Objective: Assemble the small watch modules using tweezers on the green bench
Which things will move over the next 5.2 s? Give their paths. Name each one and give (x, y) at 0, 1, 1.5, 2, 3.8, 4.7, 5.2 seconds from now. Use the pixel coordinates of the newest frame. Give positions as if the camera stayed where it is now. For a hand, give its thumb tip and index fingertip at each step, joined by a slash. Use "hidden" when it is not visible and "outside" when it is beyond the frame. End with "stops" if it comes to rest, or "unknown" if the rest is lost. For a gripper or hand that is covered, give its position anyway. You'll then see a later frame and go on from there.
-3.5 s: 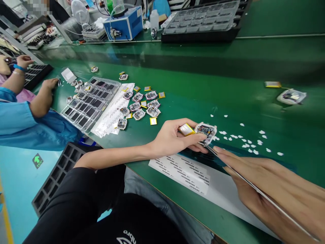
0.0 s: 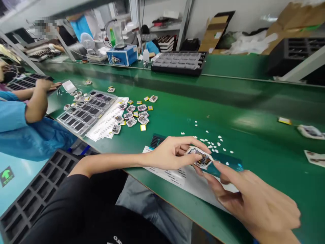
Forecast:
metal tweezers: (226, 183) (225, 185) (234, 177) (225, 174) hidden (216, 158) (229, 163)
white watch module with battery: (200, 158) (194, 159) (193, 161) (192, 158) (190, 151) (189, 149) (197, 164)
left hand: (206, 161)/(208, 156) (197, 157)/(208, 158) (191, 160)/(204, 160) (192, 157)/(200, 156) (192, 147)/(190, 147) (189, 145)/(190, 145) (195, 174)/(208, 163)
right hand: (207, 167)/(217, 157) (207, 165)/(200, 156) (208, 164)/(205, 164) (207, 163)/(201, 164) unknown

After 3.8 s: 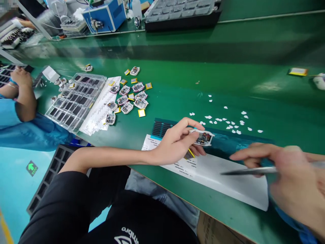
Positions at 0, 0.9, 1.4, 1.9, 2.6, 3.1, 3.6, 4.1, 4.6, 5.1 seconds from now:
metal tweezers: hidden (241, 145) (266, 153) (263, 150) (263, 150) (272, 139) (249, 139) (309, 152) (291, 179) (247, 185)
white watch module with battery: (202, 138) (201, 135) (210, 152) (215, 156) (215, 157) (196, 119) (196, 142) (220, 150) (204, 113) (197, 117)
left hand: (205, 133)/(201, 132) (200, 130)/(201, 129) (209, 167)/(229, 151) (209, 167)/(229, 147) (213, 165)/(231, 146) (195, 118)/(201, 118) (189, 136)/(198, 146) (206, 143)/(211, 152) (201, 113)/(192, 120) (219, 120)/(184, 123)

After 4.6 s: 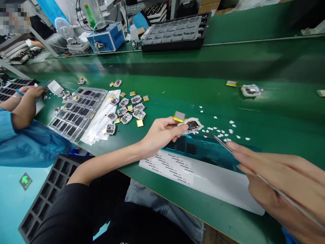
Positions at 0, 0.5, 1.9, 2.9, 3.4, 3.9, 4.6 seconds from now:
metal tweezers: (267, 182) (234, 189) (253, 182) (255, 178) hidden hidden (234, 178)
white watch module with battery: (192, 125) (186, 130) (187, 114) (158, 86) stops
white watch module with battery: (251, 90) (251, 90) (251, 90) (229, 85) (218, 159) (199, 155) (197, 152)
left hand: (192, 125)/(186, 130) (206, 132)/(178, 133) (190, 120)/(185, 107) (236, 80)/(230, 81) (233, 156)/(212, 145) (207, 149)/(207, 149) (205, 155)/(202, 149)
right hand: (247, 181)/(234, 163) (232, 187)/(211, 161) (235, 173)/(226, 156) (236, 155)/(251, 153) unknown

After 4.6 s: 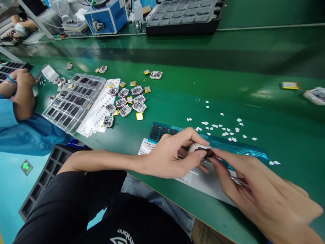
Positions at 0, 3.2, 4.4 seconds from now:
white watch module with battery: (201, 151) (198, 160) (183, 164)
left hand: (209, 154)/(205, 148) (206, 165)/(200, 155) (196, 178)/(184, 169)
right hand: (215, 155)/(225, 139) (216, 169)/(202, 154) unknown

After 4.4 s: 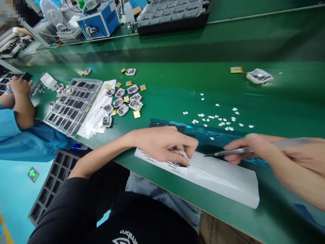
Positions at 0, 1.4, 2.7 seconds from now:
white watch module with battery: (180, 156) (174, 156) (188, 151)
left hand: (194, 169)/(182, 161) (180, 162)/(177, 160) (202, 152)/(197, 156)

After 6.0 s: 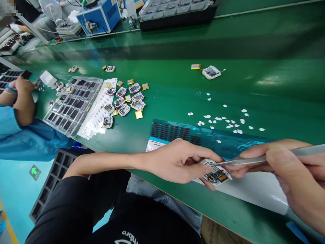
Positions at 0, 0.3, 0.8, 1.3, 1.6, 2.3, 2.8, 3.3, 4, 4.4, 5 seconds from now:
metal tweezers: hidden hidden (248, 148) (250, 185) (268, 174) (269, 171) (245, 186) (234, 186) (232, 185) (239, 181) (263, 196)
white watch module with battery: (216, 173) (204, 141) (194, 148) (193, 152) (192, 151) (165, 93) (186, 111) (188, 124) (190, 126) (195, 123) (159, 68)
left hand: (219, 174)/(236, 174) (199, 140)/(217, 137) (197, 148)/(195, 150) (191, 148)/(189, 149) (190, 149)/(188, 150) (161, 94)/(169, 96) (189, 116)/(177, 116) (203, 128)/(176, 128) (210, 131)/(178, 129) (212, 132)/(185, 123) (153, 78)/(158, 67)

